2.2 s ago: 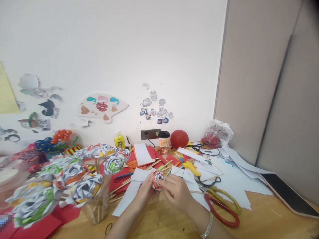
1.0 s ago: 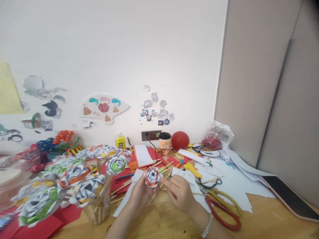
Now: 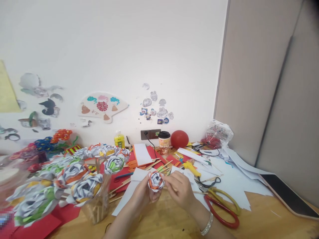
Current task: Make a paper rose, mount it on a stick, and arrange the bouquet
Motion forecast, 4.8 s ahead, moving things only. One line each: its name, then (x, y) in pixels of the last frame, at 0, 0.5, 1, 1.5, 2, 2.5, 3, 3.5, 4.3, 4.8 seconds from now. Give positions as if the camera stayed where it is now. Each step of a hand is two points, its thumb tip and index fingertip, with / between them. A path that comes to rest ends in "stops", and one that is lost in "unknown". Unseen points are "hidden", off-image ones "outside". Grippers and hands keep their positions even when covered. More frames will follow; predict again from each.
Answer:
orange and white paper rose: (157, 181) (156, 184) (156, 185) (155, 184) (156, 185) (156, 186) (157, 187) stops
left hand: (154, 171)/(160, 181) (156, 173)/(158, 185) (156, 175)/(159, 187) (154, 174)/(159, 186) (155, 175)/(160, 188) stops
right hand: (168, 182)/(161, 180) (162, 186)/(162, 188) (161, 187)/(163, 192) (161, 187)/(160, 190) (162, 190)/(160, 192) (162, 189)/(159, 192) (163, 192)/(161, 194) (162, 188)/(162, 196) (162, 192)/(164, 195) (162, 192)/(163, 195)

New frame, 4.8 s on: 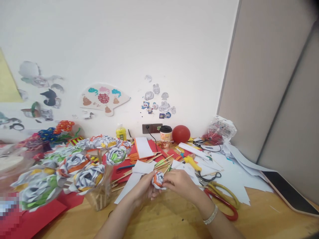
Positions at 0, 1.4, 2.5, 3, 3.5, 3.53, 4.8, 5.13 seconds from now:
orange and white paper rose: (159, 181) (158, 174) (160, 176) stops
left hand: (157, 169)/(162, 181) (157, 166)/(162, 168) (161, 168)/(166, 165) (161, 169)/(167, 165) (161, 168)/(165, 167) (161, 168)/(165, 167) (160, 169)/(164, 164) (161, 168)/(165, 164)
right hand: (162, 184)/(163, 186) (168, 169)/(165, 170) (168, 170)/(166, 175) (166, 170)/(164, 174) (170, 170)/(167, 173) stops

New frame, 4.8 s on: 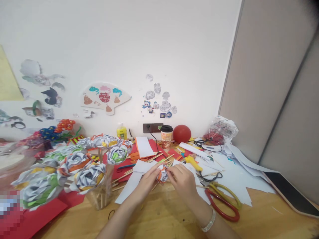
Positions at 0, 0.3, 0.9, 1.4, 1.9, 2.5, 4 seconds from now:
orange and white paper rose: (162, 174) (163, 174) (163, 174) (163, 174) (161, 175) (160, 168) (143, 167)
right hand: (170, 170)/(167, 174) (169, 170)/(168, 175) (170, 169)/(169, 172) (170, 169)/(168, 172) (170, 169)/(166, 172) (168, 167)/(164, 164) unknown

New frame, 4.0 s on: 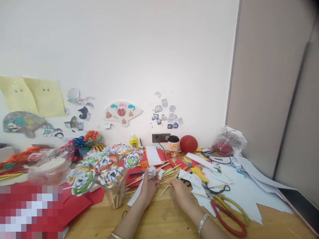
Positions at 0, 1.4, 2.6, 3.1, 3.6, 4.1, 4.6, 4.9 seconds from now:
orange and white paper rose: (153, 174) (159, 174) (160, 174) (156, 176) (155, 170) (157, 173) (156, 172) (160, 171)
yellow hot glue gun: (199, 173) (199, 173) (199, 173) (199, 173) (199, 173) (195, 167) (200, 161) (182, 174)
wooden stick: hidden (170, 178) (170, 176) (169, 178) (172, 187) (181, 195) stops
left hand: (149, 168)/(158, 173) (156, 171)/(166, 177) (162, 174)/(166, 172) (165, 182)/(160, 169) (161, 169)/(157, 165) (156, 171)/(156, 170) (154, 169)/(155, 167) (154, 169)/(158, 165)

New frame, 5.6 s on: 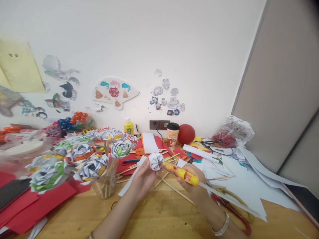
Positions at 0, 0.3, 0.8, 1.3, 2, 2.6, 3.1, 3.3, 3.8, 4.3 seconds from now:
orange and white paper rose: (156, 161) (156, 161) (155, 160) (148, 157) (147, 156) (153, 159) (153, 158) (154, 158) (157, 160) (154, 165)
yellow hot glue gun: (185, 175) (186, 175) (184, 176) (188, 167) (187, 170) stops
wooden stick: (177, 191) (177, 191) (177, 191) (177, 191) (163, 180) (168, 170) (168, 169) (170, 169) (172, 170) (169, 178)
left hand: (151, 160)/(156, 155) (151, 160)/(155, 155) (151, 159)/(153, 154) (145, 155)/(145, 153) (144, 155)/(144, 153) (149, 159)/(152, 154) (150, 160)/(151, 153) (153, 162)/(153, 153) (156, 163)/(156, 154) (159, 177)/(153, 145)
right hand: (176, 176)/(179, 179) (178, 174)/(185, 183) (177, 175)/(185, 181) (194, 167)/(191, 163) (166, 179)/(164, 183) (173, 172)/(170, 175) (175, 171)/(173, 177) (178, 169)/(175, 172) (177, 170)/(177, 178) (173, 176)/(169, 178)

